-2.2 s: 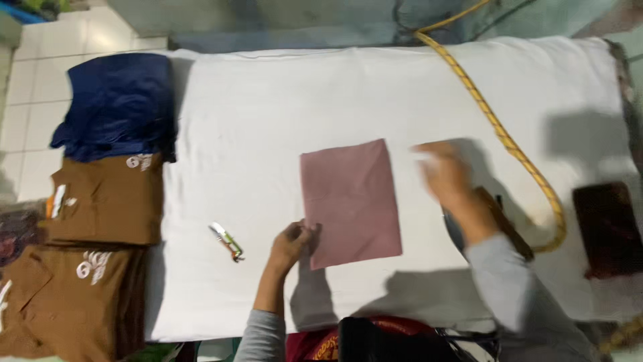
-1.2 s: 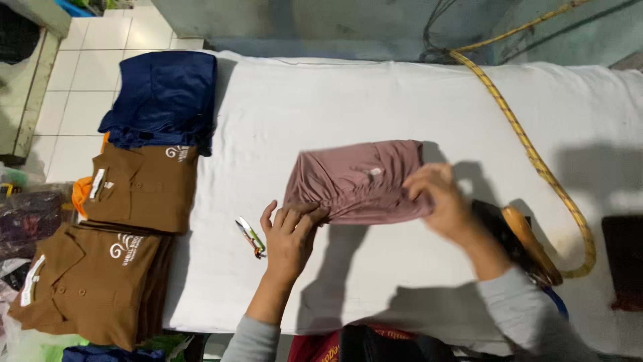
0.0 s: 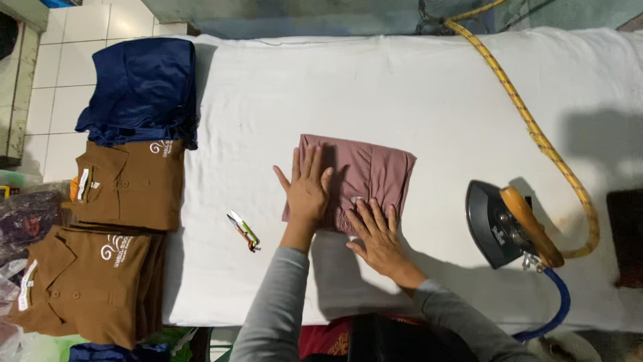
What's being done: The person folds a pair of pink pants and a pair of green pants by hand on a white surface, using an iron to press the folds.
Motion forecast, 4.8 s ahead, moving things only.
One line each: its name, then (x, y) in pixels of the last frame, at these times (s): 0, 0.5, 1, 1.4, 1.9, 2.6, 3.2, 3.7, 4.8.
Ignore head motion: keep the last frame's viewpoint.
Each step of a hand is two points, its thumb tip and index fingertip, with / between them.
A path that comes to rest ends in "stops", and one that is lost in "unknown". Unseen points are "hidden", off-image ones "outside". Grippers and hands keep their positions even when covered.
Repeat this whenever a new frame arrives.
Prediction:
black steam iron with wooden handle: (505, 224) (505, 224) (505, 224) (502, 226) (453, 206) (347, 140) (303, 149) (365, 230) outside
left hand: (328, 175)/(317, 155) (322, 159)/(312, 139) (349, 216)/(330, 189) (353, 256)/(352, 226) (361, 270)/(361, 228) (318, 236)/(306, 226) (305, 228)/(287, 227) (304, 227)/(286, 224) unknown
right hand: (348, 249)/(347, 217) (349, 249)/(348, 218) (383, 243)/(384, 220) (518, 240)/(532, 214) (462, 214)/(473, 171) (352, 141)/(343, 123) (306, 144)/(301, 139) (378, 247)/(369, 233) outside

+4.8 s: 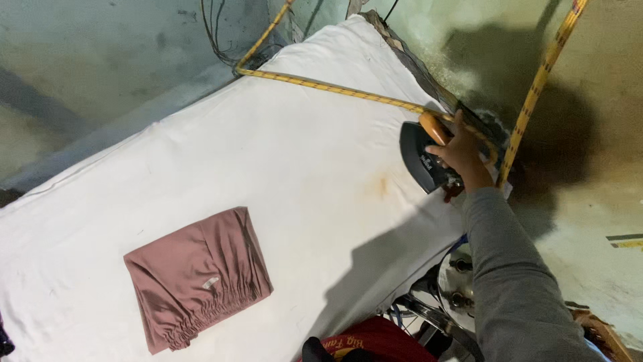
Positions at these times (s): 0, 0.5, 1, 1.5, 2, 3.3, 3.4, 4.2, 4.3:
pink pants: (198, 280) (198, 280) (198, 280) (203, 277) (118, 283) outside outside outside outside
right hand: (425, 153)/(457, 115) (445, 135)/(459, 144) unknown

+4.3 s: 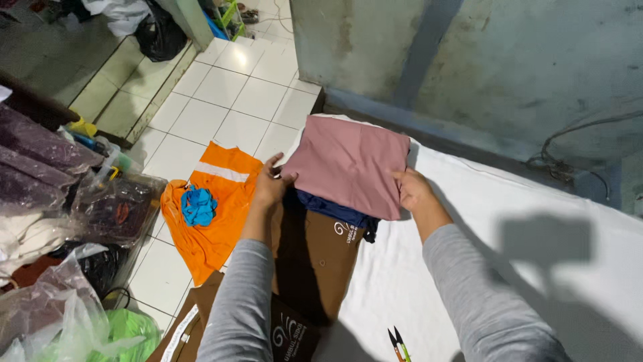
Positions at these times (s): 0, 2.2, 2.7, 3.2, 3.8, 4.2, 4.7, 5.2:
pink pants: (349, 164) hidden hidden (333, 152) stops
small green thread snips: (399, 346) (399, 346) (399, 346) (399, 346) (350, 305) (362, 320) stops
right hand: (385, 167)/(386, 163) outside outside outside outside outside outside outside

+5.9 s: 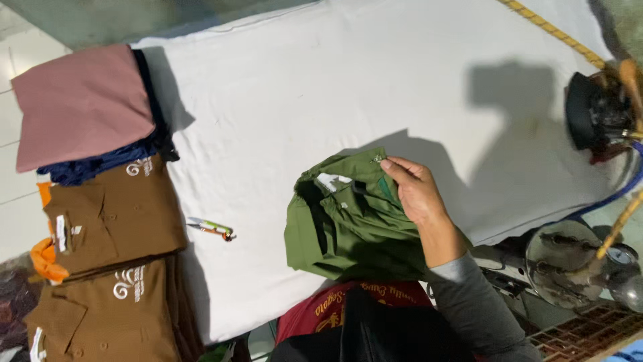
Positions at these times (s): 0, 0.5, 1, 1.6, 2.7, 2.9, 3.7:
green pants: (357, 221) (356, 220) (362, 222) (370, 232) (375, 224) (373, 224) (384, 257)
left hand: (260, 307)/(266, 304) (362, 202)/(344, 187) (344, 222)/(351, 199) (370, 181)/(369, 178) (367, 275)/(369, 267) (357, 265)/(341, 239) (377, 232)/(378, 230)
right hand: (387, 167)/(384, 163) (385, 160)/(383, 156) (394, 159)/(390, 157) (374, 189)/(370, 178) (401, 172)/(398, 167) (392, 176)/(390, 168) (402, 219)/(401, 215)

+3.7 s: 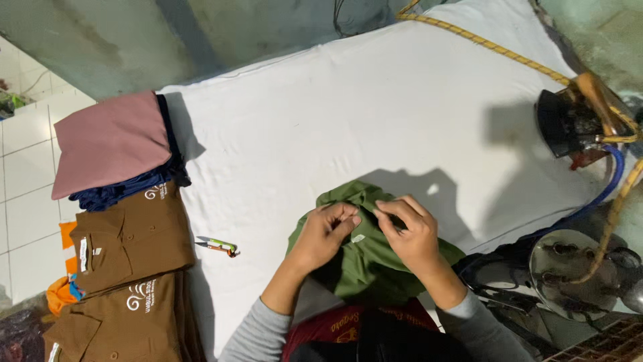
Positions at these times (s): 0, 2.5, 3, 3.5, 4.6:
green pants: (367, 249) (441, 34) (341, 54) (266, 68) (339, 152)
small green thread snips: (218, 246) hidden hidden hidden (205, 238)
left hand: (359, 228)/(361, 227) outside unknown

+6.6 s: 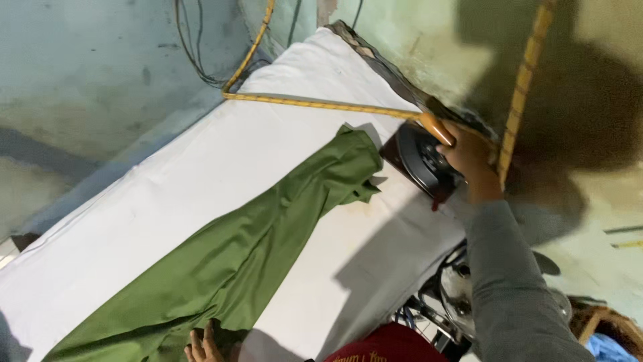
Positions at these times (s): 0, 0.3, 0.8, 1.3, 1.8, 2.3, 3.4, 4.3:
green pants: (226, 266) (226, 266) (208, 278) (207, 284) (213, 293) (216, 280) (307, 228) (258, 261)
left hand: (239, 338)/(208, 326) (239, 339)/(207, 326) (220, 296)/(217, 278) (213, 358)/outside outside/(231, 357) (349, 199)/(328, 181) (336, 117)/(331, 118) (252, 219)/(240, 216)
right hand: (440, 151)/(441, 125) (428, 138)/(441, 114) (250, 291)/(236, 287) (344, 158)/(355, 158) (370, 170)/(378, 161) (354, 209)/(352, 208) (395, 174)/(397, 170) (349, 149)/(360, 133)

